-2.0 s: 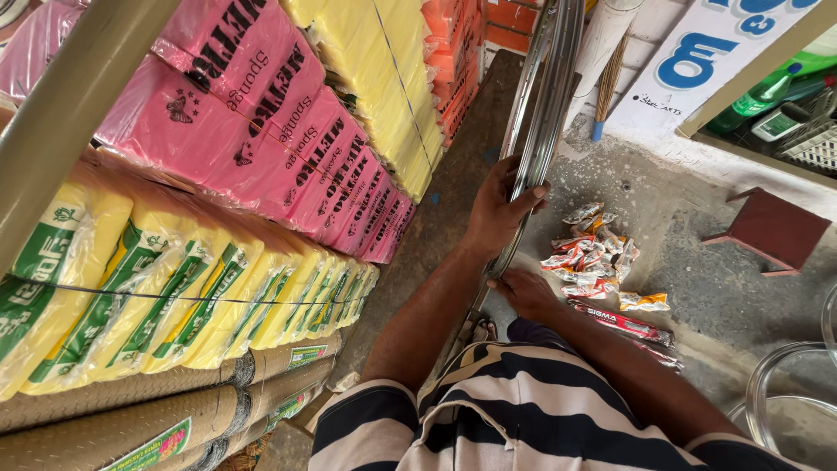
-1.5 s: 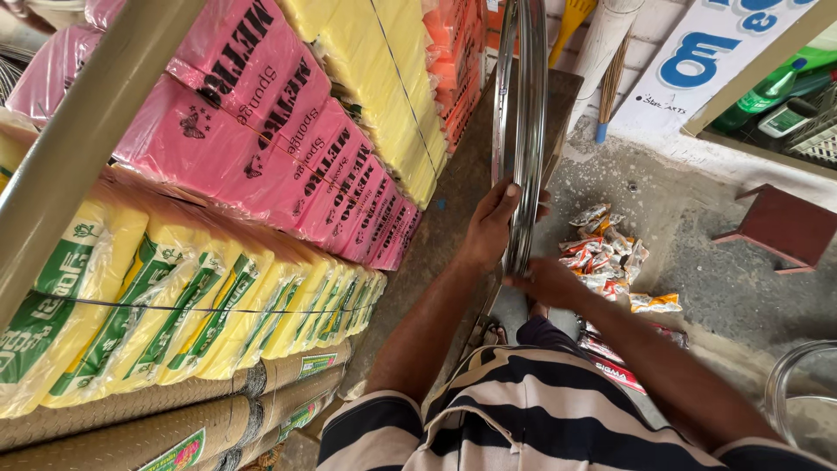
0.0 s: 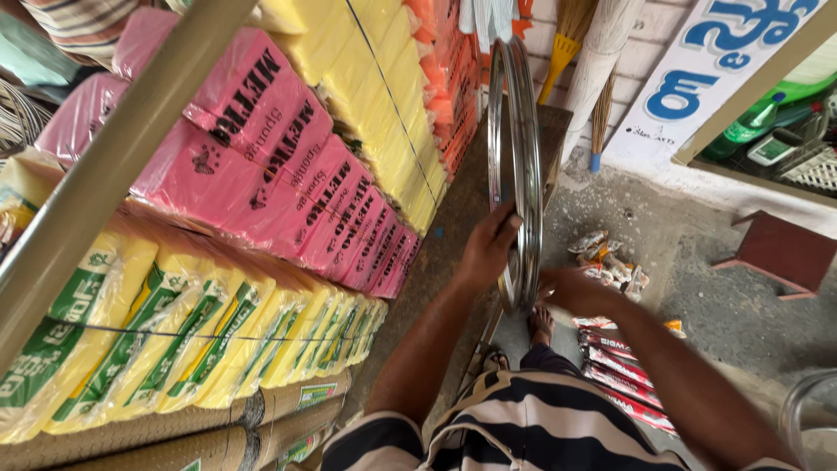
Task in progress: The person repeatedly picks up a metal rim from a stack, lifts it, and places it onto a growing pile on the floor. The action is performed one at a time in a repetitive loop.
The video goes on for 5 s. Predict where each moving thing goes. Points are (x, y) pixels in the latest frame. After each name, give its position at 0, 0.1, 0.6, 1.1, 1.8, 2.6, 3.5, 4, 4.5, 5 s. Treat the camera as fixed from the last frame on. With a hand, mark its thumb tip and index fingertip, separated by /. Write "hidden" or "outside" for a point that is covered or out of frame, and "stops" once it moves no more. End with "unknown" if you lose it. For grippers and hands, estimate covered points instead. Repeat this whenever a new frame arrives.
pair of chrome bicycle rims: (515, 174) (521, 174) (551, 169) (550, 238) (511, 216) (509, 225) (548, 156) (506, 195) (499, 191) (502, 187)
left hand: (518, 219)/(523, 206) (525, 227)/(527, 212) (485, 218)/(488, 210) (439, 215)/(425, 206) (419, 200)/(414, 208) (414, 207)/(408, 217) (562, 296)/(568, 281) (529, 235)/(531, 240) (522, 233)/(519, 231) (525, 233)/(520, 229)
right hand: (535, 288)/(532, 276) (555, 232)/(550, 216) (599, 155)/(633, 112) (650, 273)/(659, 268) (605, 231)/(608, 242) (601, 238)/(606, 249) (624, 121)/(599, 128) (507, 350)/(513, 339) (503, 342)/(509, 332) (497, 336)/(509, 333)

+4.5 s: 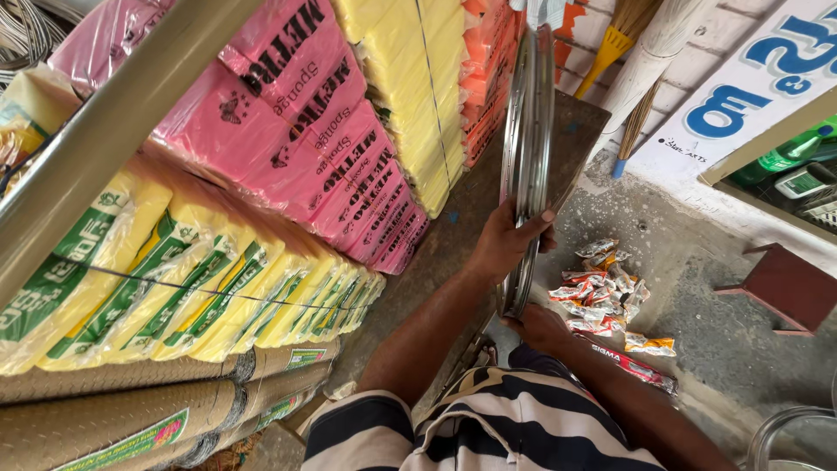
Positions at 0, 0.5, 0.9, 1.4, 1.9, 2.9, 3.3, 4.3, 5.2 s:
right hand: (501, 324)/(507, 315) (496, 316)/(508, 315) (517, 295)/(525, 289) (512, 296)/(519, 306) (498, 309)/(512, 315) (505, 311)/(516, 309) (520, 297)/(534, 295) (526, 287)/(535, 284) (519, 289)/(535, 298)

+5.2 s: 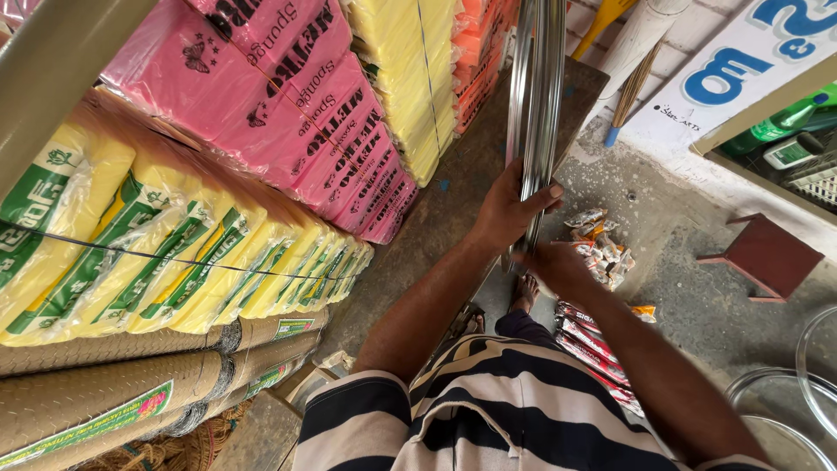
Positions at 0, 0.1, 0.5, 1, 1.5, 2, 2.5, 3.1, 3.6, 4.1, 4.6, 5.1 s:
pair of chrome bicycle rims: (536, 118) (534, 117) (531, 114) (533, 120) (542, 124) (515, 106) (667, 114) outside outside outside outside (782, 385)
left hand: (557, 189)/(548, 171) (556, 188)/(547, 173) (554, 188)/(543, 176) (551, 188)/(542, 169) (559, 184)/(551, 165) (497, 178)/(504, 171) (604, 184)/(587, 195) (820, 321)/(801, 318) outside (811, 355)/(805, 338) (805, 354)/(817, 334) (711, 392)/(708, 379)
right hand: (515, 261)/(530, 269) (523, 253)/(536, 254) (513, 260)/(528, 268) (505, 265)/(517, 268) (511, 262)/(524, 269) (568, 327)/(578, 323) outside outside outside outside (711, 464)/(712, 467) outside

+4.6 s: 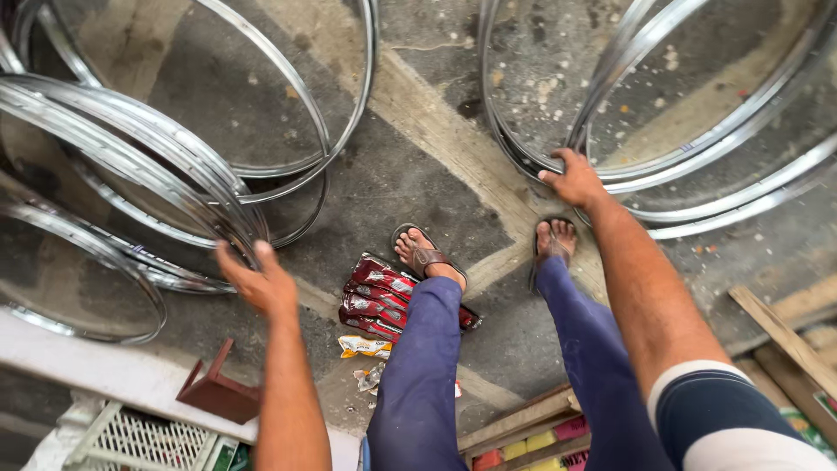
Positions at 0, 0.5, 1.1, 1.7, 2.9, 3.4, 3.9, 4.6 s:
pair of chrome bicycle rims: (118, 177) outside stops
pair of chrome bicycle rims: (693, 72) outside outside outside outside outside outside outside
left hand: (262, 246)/(221, 244) (387, 319)/(375, 309) outside outside outside outside outside outside
right hand: (539, 175)/(551, 151) (751, 335)/(792, 293) outside outside outside outside outside outside

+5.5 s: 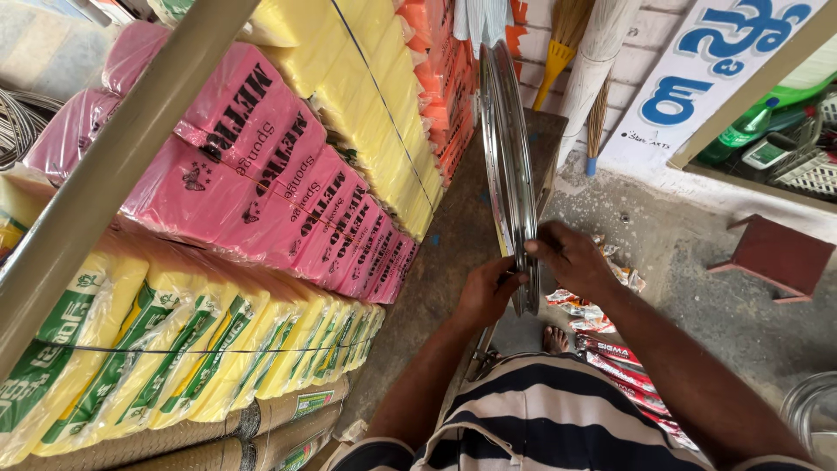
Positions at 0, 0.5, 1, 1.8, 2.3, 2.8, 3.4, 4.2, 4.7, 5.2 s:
pair of chrome bicycle rims: (510, 177) (545, 173) (559, 249) (533, 249) (534, 250) (531, 252) (534, 246) (532, 197) (533, 215) (538, 215)
left hand: (525, 278)/(521, 265) (502, 268)/(502, 256) (447, 236)/(426, 223) (434, 221)/(429, 235) (442, 217)/(436, 228) (434, 227)/(427, 235) (449, 214)/(428, 209) (553, 269)/(550, 279) (568, 248)/(561, 249) (577, 254)/(563, 244)
right hand: (528, 245)/(539, 241) (588, 191)/(610, 147) (655, 302)/(660, 301) (634, 274)/(640, 290) (626, 265)/(648, 277) (626, 259)/(634, 273) (627, 262)/(636, 277) (567, 201)/(551, 200) (537, 334)/(536, 325) (528, 364)/(534, 359)

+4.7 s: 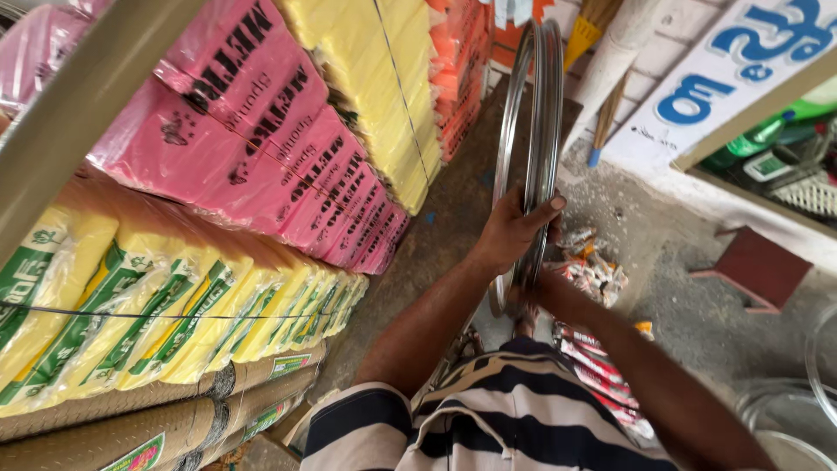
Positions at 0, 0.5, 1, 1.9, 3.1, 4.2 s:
left hand: (561, 200)/(552, 203) (569, 208)/(556, 199) (559, 214)/(550, 198) (565, 216)/(555, 197) (558, 214)/(550, 194) (529, 210)/(546, 222)
right hand: (513, 290)/(513, 283) (499, 320)/(506, 316) (493, 307)/(503, 306) (493, 323)/(499, 303) (495, 304)/(509, 307) (565, 221)/(561, 214)

